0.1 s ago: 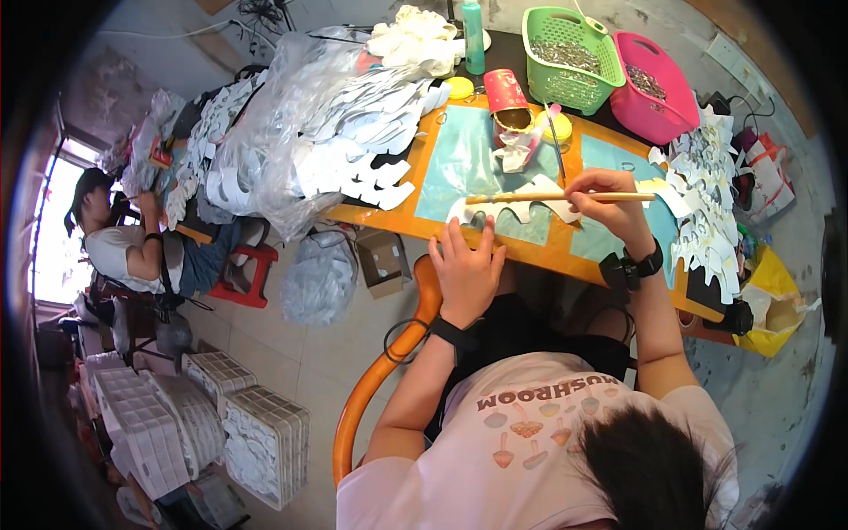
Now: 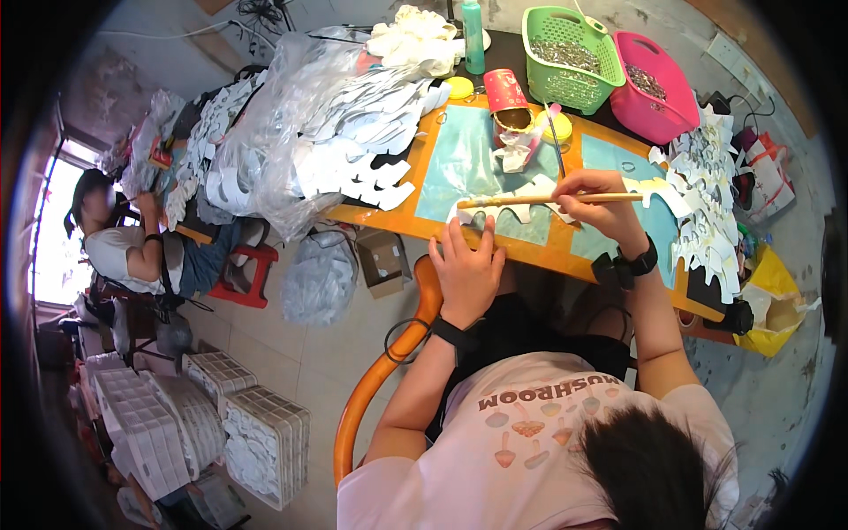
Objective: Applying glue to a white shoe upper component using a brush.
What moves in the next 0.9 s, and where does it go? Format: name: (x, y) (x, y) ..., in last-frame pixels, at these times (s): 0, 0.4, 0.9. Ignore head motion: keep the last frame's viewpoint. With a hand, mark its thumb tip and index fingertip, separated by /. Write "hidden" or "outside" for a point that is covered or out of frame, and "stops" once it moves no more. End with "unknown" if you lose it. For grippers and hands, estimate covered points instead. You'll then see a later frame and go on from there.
right hand: (564, 199)/(561, 196) (570, 179)/(562, 177) (576, 180)/(565, 178)

